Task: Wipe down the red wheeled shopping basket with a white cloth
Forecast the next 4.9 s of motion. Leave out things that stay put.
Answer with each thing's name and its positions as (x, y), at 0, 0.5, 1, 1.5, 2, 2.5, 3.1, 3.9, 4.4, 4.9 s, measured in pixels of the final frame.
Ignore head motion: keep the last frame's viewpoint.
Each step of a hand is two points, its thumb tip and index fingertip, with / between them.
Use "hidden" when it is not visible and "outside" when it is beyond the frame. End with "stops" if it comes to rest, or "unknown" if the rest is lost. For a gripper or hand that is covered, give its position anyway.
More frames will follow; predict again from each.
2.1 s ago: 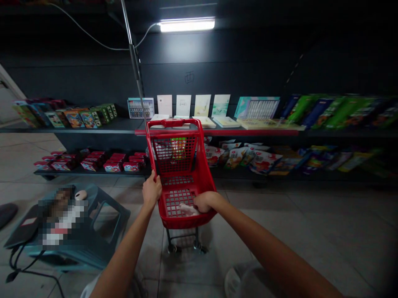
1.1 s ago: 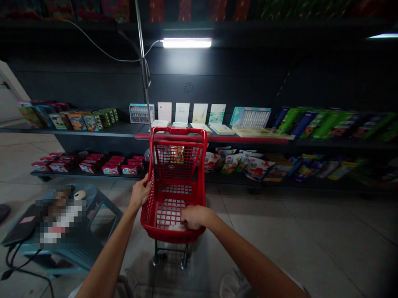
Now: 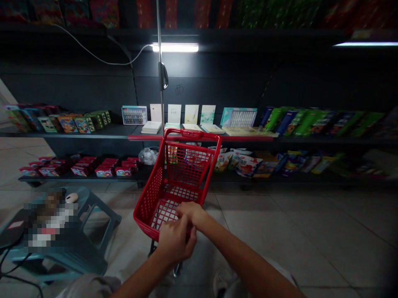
red wheeled shopping basket: (176, 189) (178, 187) (181, 184) (182, 180) (181, 182) (177, 181) (172, 181) (183, 178) (191, 178) (199, 177)
white cloth: (183, 221) (187, 217) (207, 163) (177, 197) (201, 169) (202, 167) (214, 171) (216, 184) (198, 190) (160, 203)
left hand: (193, 230)/(191, 228) (194, 236)/(183, 235) (177, 225)/(169, 226) (173, 217)/(165, 218) (164, 214)/(158, 212) (148, 210)/(145, 197) (136, 204)/(122, 192) (153, 204)/(136, 192) unknown
right hand: (181, 219)/(181, 219) (191, 213)/(188, 211) (209, 159)/(210, 160) (182, 196)/(181, 196) (206, 174)/(200, 170) (206, 172)/(200, 166) (212, 178)/(212, 172) (218, 183)/(221, 175) (196, 195)/(203, 185) (165, 203)/(158, 198)

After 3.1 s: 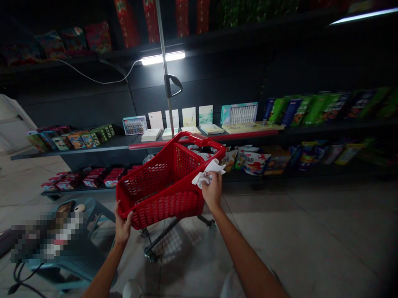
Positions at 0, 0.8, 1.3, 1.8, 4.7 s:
red wheeled shopping basket: (169, 186) (180, 182) (189, 181) (197, 180) (200, 177)
white cloth: (208, 173) (215, 186) (194, 194) (157, 209) (223, 203)
left hand: (133, 211)/(121, 201) (150, 210)/(134, 200) unknown
right hand: (206, 181)/(205, 174) (216, 185)/(219, 176) (191, 199)/(198, 188) (162, 209)/(156, 204) (225, 198)/(229, 199)

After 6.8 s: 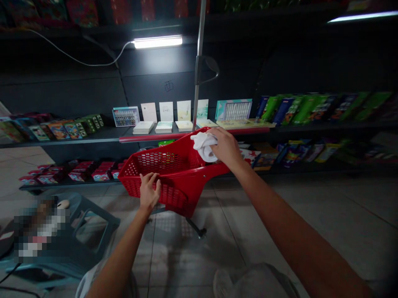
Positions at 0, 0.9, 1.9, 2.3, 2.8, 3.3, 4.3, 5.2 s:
red wheeled shopping basket: (175, 175) (164, 178) (158, 181) (160, 179) (163, 180) (165, 177) (162, 184) (155, 182)
white cloth: (205, 146) (180, 168) (188, 155) (199, 143) (209, 158) (178, 216) (227, 105) (212, 106)
left hand: (159, 180)/(160, 175) (170, 188)/(170, 181) (143, 187)/(148, 195) (146, 184)/(152, 192) (149, 182)/(155, 190) (145, 182)/(151, 189) (118, 176)/(126, 179) (161, 186)/(152, 186)
right hand: (213, 143)/(205, 134) (182, 170)/(183, 167) (190, 154)/(187, 152) (207, 143)/(200, 139) (211, 160)/(207, 154) (177, 223)/(168, 205) (231, 96)/(231, 89) (216, 95)/(208, 95)

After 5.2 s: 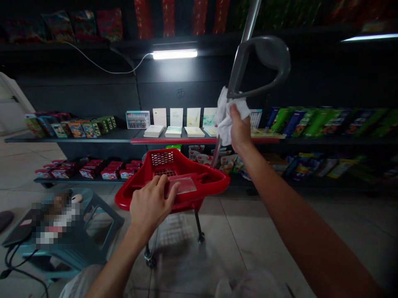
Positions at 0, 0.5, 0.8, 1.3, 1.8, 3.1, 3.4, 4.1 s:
red wheeled shopping basket: (172, 182) (161, 184) (153, 188) (156, 184) (165, 180) (173, 174) (173, 170) (175, 169)
white cloth: (229, 116) (205, 149) (186, 163) (152, 182) (172, 182) (206, 174) (195, 174) (164, 174)
left hand: (177, 186)/(168, 185) (137, 179)/(143, 177) (113, 176)/(125, 173) (123, 182)/(132, 179) (142, 182)/(140, 186) (151, 169)/(146, 165) (148, 167)/(145, 161) (147, 166)/(144, 160)
right hand: (234, 106)/(225, 105) (203, 141)/(197, 147) (184, 156)/(179, 162) (151, 186)/(150, 182) (176, 186)/(169, 179) (210, 171)/(213, 170) unknown

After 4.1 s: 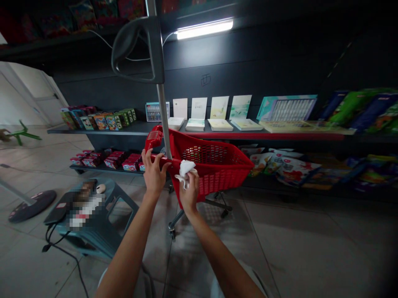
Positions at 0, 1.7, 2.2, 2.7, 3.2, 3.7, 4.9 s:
white cloth: (186, 172) (193, 196) (205, 192) (216, 187) (228, 182) (230, 164) (232, 169)
left hand: (168, 162)/(164, 156) (168, 163)/(164, 156) (168, 163)/(164, 156) (168, 163)/(164, 156) (169, 162)/(164, 156) (168, 163)/(163, 155) (158, 168)/(156, 158)
right hand: (183, 180)/(185, 170) (188, 194)/(191, 195) unknown

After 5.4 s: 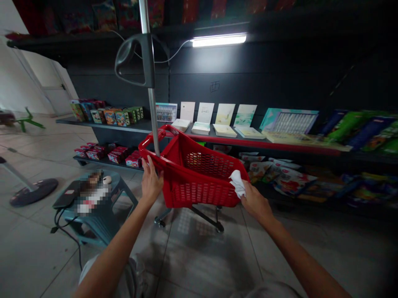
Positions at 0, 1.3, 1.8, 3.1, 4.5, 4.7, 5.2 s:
red wheeled shopping basket: (197, 173) (196, 181) (196, 181) (195, 181) (190, 188) stops
white cloth: (238, 183) (234, 189) (234, 189) (234, 189) (225, 212) (223, 214) (212, 221)
left hand: (161, 172)/(149, 156) (84, 197)/(88, 190) (85, 197)/(89, 190) (85, 198)/(88, 190) (184, 196)/(160, 187) (181, 192)/(158, 184) (175, 185)/(153, 177)
right hand: (243, 193)/(240, 181) (238, 196)/(237, 187) (238, 196)/(236, 187) (238, 197)/(237, 187) (226, 214)/(217, 203) (221, 212)/(212, 204) (210, 223)/(200, 222)

